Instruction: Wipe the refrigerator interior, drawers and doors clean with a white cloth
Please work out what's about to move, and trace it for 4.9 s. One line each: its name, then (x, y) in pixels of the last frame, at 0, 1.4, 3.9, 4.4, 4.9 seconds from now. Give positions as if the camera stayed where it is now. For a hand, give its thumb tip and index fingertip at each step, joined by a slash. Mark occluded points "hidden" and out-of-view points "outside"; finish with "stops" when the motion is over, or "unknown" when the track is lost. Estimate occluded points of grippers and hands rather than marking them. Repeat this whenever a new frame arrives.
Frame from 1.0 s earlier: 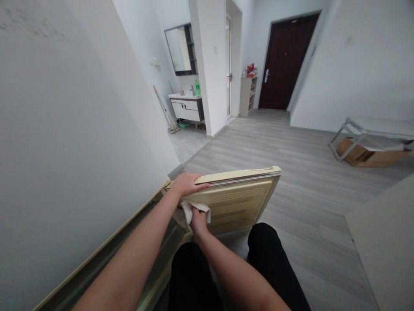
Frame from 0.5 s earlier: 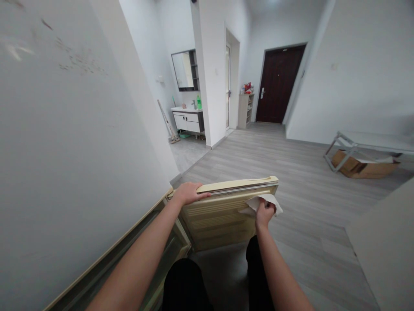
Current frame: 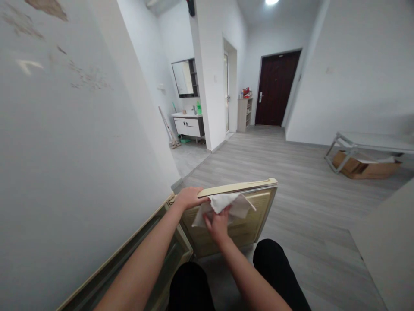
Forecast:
white cloth: (224, 206) (223, 213) hidden (273, 217) (212, 226)
cream lower refrigerator door: (226, 220) (226, 223) (224, 222) (229, 230) (229, 221)
right hand: (200, 219)/(205, 204) (213, 206)/(226, 205) unknown

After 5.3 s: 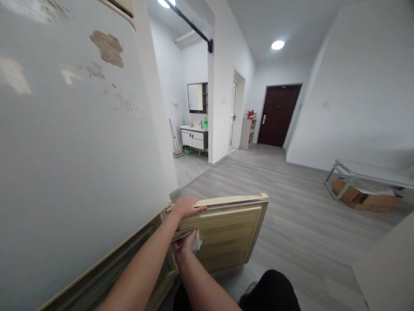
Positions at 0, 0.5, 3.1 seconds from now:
white cloth: (195, 240) hidden (292, 270)
cream lower refrigerator door: (221, 234) (220, 237) (233, 261)
left hand: (206, 206)/(196, 207) (207, 209)/(198, 208) outside

